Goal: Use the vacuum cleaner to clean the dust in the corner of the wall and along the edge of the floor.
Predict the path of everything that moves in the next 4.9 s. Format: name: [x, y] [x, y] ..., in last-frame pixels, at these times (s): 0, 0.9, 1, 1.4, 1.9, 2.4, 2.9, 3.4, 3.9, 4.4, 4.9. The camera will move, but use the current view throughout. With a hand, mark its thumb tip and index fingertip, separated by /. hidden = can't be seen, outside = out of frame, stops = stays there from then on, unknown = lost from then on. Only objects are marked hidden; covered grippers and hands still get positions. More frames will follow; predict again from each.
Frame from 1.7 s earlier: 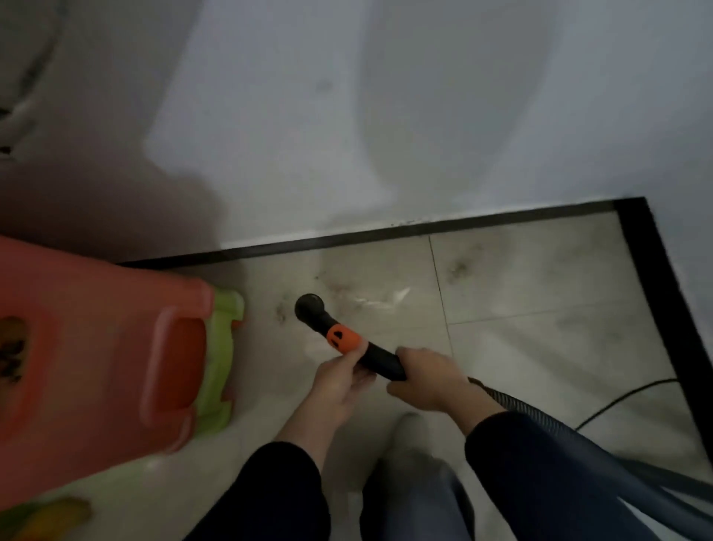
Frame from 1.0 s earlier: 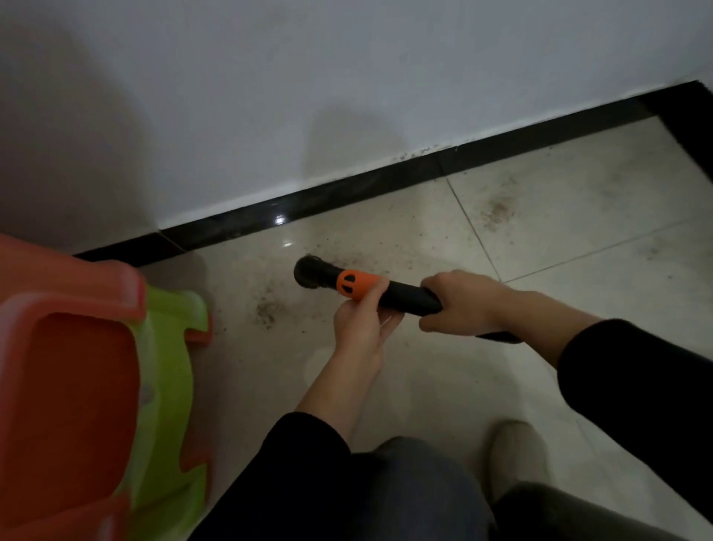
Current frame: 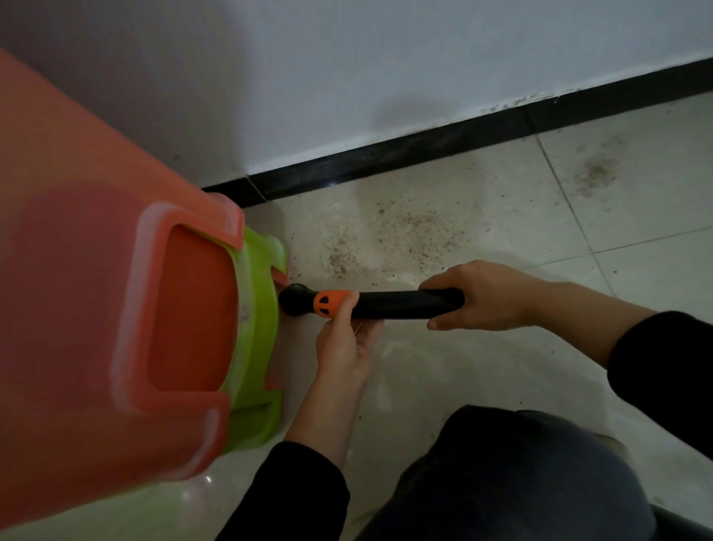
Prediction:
black vacuum hose wand with orange collar and round brush: [385, 305] [390, 287] [393, 285] [390, 269] [368, 249] [353, 234] [377, 241] [394, 258] [414, 279] [437, 296] [456, 312]
left hand: [360, 295]/[362, 300] [368, 281]/[371, 283] [370, 279]/[372, 281] [368, 260]/[369, 264] [346, 237]/[347, 243] [332, 218]/[333, 225] [355, 226]/[353, 234] [372, 245]/[370, 253] [394, 270]/[394, 276] [417, 290]/[418, 294] [436, 304]/[434, 311]
right hand: [426, 322]/[417, 305] [431, 301]/[424, 284] [433, 299]/[427, 282] [427, 285]/[423, 267] [396, 265]/[394, 246] [373, 252]/[378, 233] [401, 261]/[405, 248] [424, 279]/[424, 267] [454, 298]/[448, 283] [483, 316]/[480, 305] [507, 334]/[504, 319]

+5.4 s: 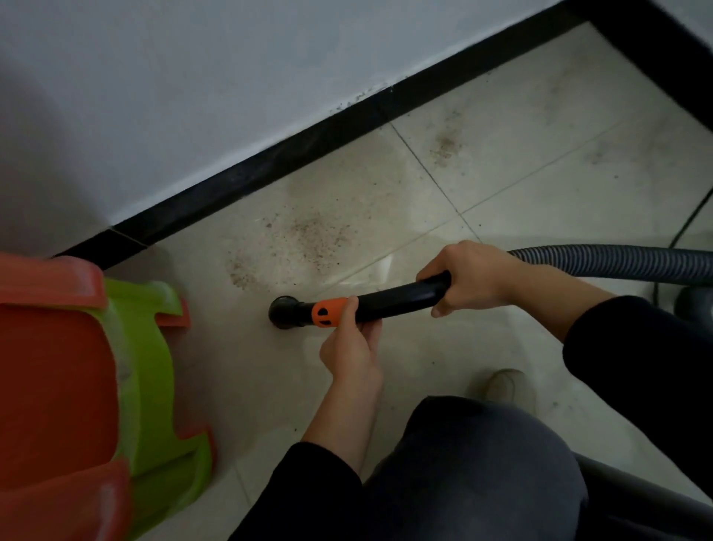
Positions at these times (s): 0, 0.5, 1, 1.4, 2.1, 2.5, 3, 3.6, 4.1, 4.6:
black vacuum hose wand with orange collar and round brush: [381, 303] [408, 294] [429, 273] [436, 269] [385, 276] [356, 279] [326, 283] [304, 271] [294, 260] [299, 249]
left hand: [363, 302]/[363, 309] [392, 290]/[389, 299] [414, 268]/[410, 276] [422, 263]/[417, 271] [371, 272]/[368, 279] [341, 274]/[337, 284] [310, 277]/[310, 286] [283, 264]/[286, 273] [273, 252]/[276, 261] [277, 241]/[279, 249]
right hand: [431, 312]/[427, 299] [459, 300]/[456, 289] [478, 280]/[473, 270] [487, 274]/[481, 267] [431, 281]/[428, 272] [397, 285]/[395, 273] [363, 290]/[358, 274] [332, 277]/[330, 260] [323, 264]/[322, 250] [326, 253]/[323, 237]

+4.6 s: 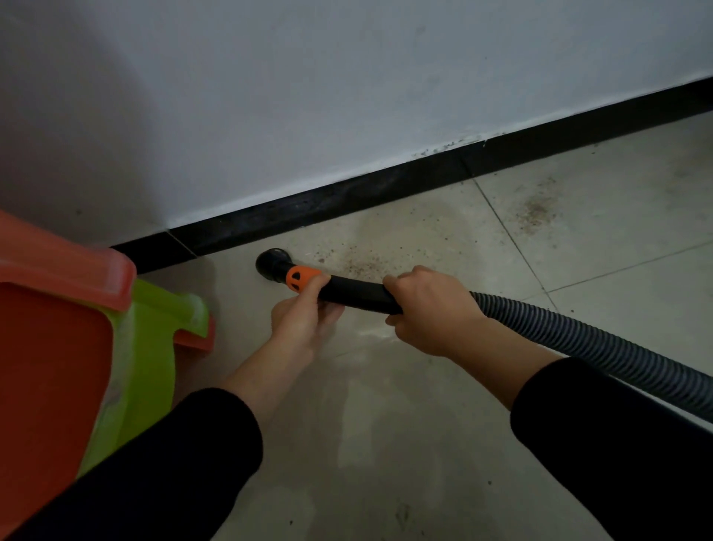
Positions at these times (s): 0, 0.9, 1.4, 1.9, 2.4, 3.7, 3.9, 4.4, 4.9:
black vacuum hose wand with orange collar and round brush: [351, 292] [375, 270] [386, 268] [390, 281] [401, 299] [481, 330] [498, 334] [548, 347] [585, 352]
left hand: [329, 277]/[329, 287] [354, 252]/[352, 265] [367, 252]/[358, 261] [371, 266]/[359, 277] [380, 287]/[370, 297] [459, 315]/[451, 328] [477, 318]/[467, 329] [526, 332]/[510, 342] [566, 337]/[560, 356]
right hand: [382, 304]/[382, 285] [408, 284]/[406, 269] [416, 289]/[418, 274] [420, 301]/[423, 290] [439, 317]/[440, 306] [553, 346]/[533, 340] [573, 352]/[553, 345] [632, 364]/[613, 363] [649, 361]/[634, 338]

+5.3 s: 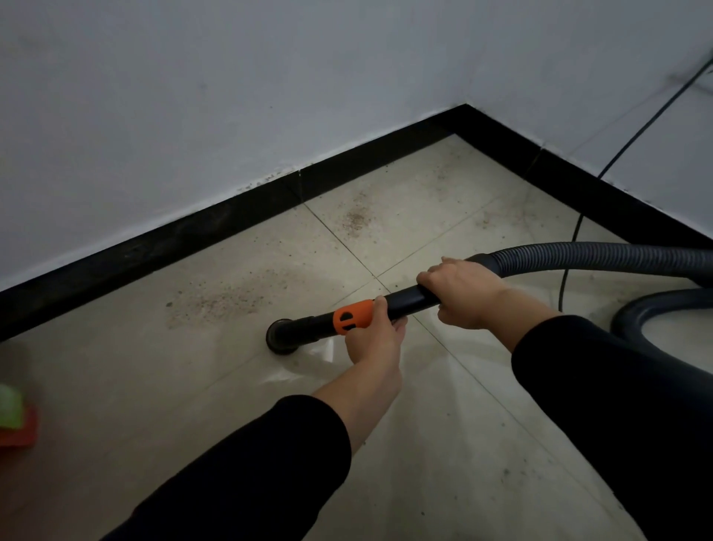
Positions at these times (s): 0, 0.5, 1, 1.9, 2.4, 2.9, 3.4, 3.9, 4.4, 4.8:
black vacuum hose wand with orange collar and round brush: [399, 303] [388, 310] [324, 315] [311, 308] [335, 301] [380, 296] [396, 284] [385, 275] [363, 271] [355, 277]
left hand: [384, 300]/[389, 315] [374, 305]/[386, 323] [307, 310]/[312, 329] [294, 303]/[292, 317] [320, 295]/[319, 310] [364, 290]/[364, 303] [382, 278]/[385, 292] [369, 268]/[374, 281] [347, 266]/[352, 280] [338, 270]/[344, 285]
right hand: [437, 294]/[425, 285] [427, 297]/[415, 294] [363, 301]/[351, 298] [349, 303]/[339, 298] [372, 295]/[364, 290] [419, 291]/[409, 284] [433, 280]/[424, 275] [418, 271]/[413, 266] [393, 269]/[388, 263] [387, 272]/[378, 266]

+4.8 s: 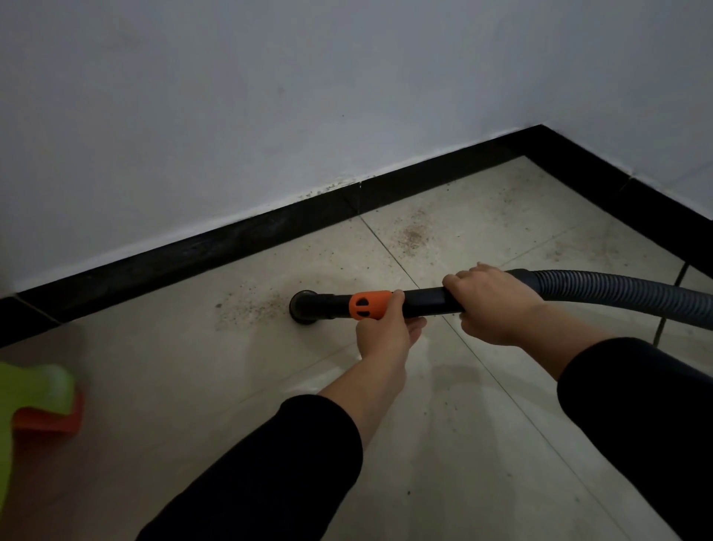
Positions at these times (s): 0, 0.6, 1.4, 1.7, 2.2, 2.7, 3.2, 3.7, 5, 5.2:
black vacuum hose wand with orange collar and round brush: [418, 302] [382, 303] [337, 306] [325, 309] [302, 311] [329, 308] [352, 307] [377, 307] [404, 286] [389, 285]
left hand: [400, 293]/[404, 309] [364, 295]/[367, 309] [317, 299]/[320, 312] [304, 301]/[308, 312] [279, 302]/[284, 315] [307, 298]/[311, 311] [330, 297]/[335, 312] [356, 295]/[361, 310] [382, 271]/[385, 291] [367, 270]/[372, 290]
right hand: [456, 302]/[445, 293] [420, 302]/[411, 293] [373, 306]/[364, 297] [358, 309]/[349, 297] [331, 315]/[324, 302] [361, 312]/[355, 301] [388, 311]/[380, 302] [416, 311]/[408, 302] [438, 291]/[434, 281] [422, 290]/[416, 278]

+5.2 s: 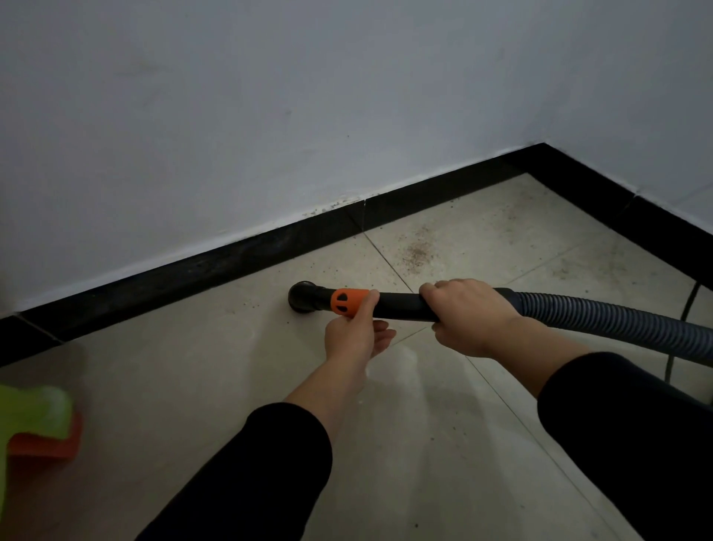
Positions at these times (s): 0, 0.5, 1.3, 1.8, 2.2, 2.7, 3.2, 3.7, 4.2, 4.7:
black vacuum hose wand with orange collar and round brush: [396, 306] [357, 310] [311, 321] [305, 319] [318, 314] [332, 309] [343, 301] [370, 316] [378, 342] [372, 370]
left hand: [373, 291]/[378, 310] [335, 297]/[338, 316] [286, 306]/[290, 326] [281, 302]/[283, 321] [295, 297]/[297, 310] [313, 293]/[317, 304] [330, 283]/[333, 297] [354, 295]/[357, 309] [361, 321]/[366, 334] [354, 349]/[356, 363]
right hand: [429, 312]/[423, 299] [389, 318]/[383, 302] [339, 327]/[330, 310] [326, 331]/[325, 310] [337, 328]/[337, 309] [354, 322]/[353, 307] [361, 316]/[364, 297] [386, 354]/[401, 332] [398, 359]/[404, 333] [392, 396]/[402, 365]

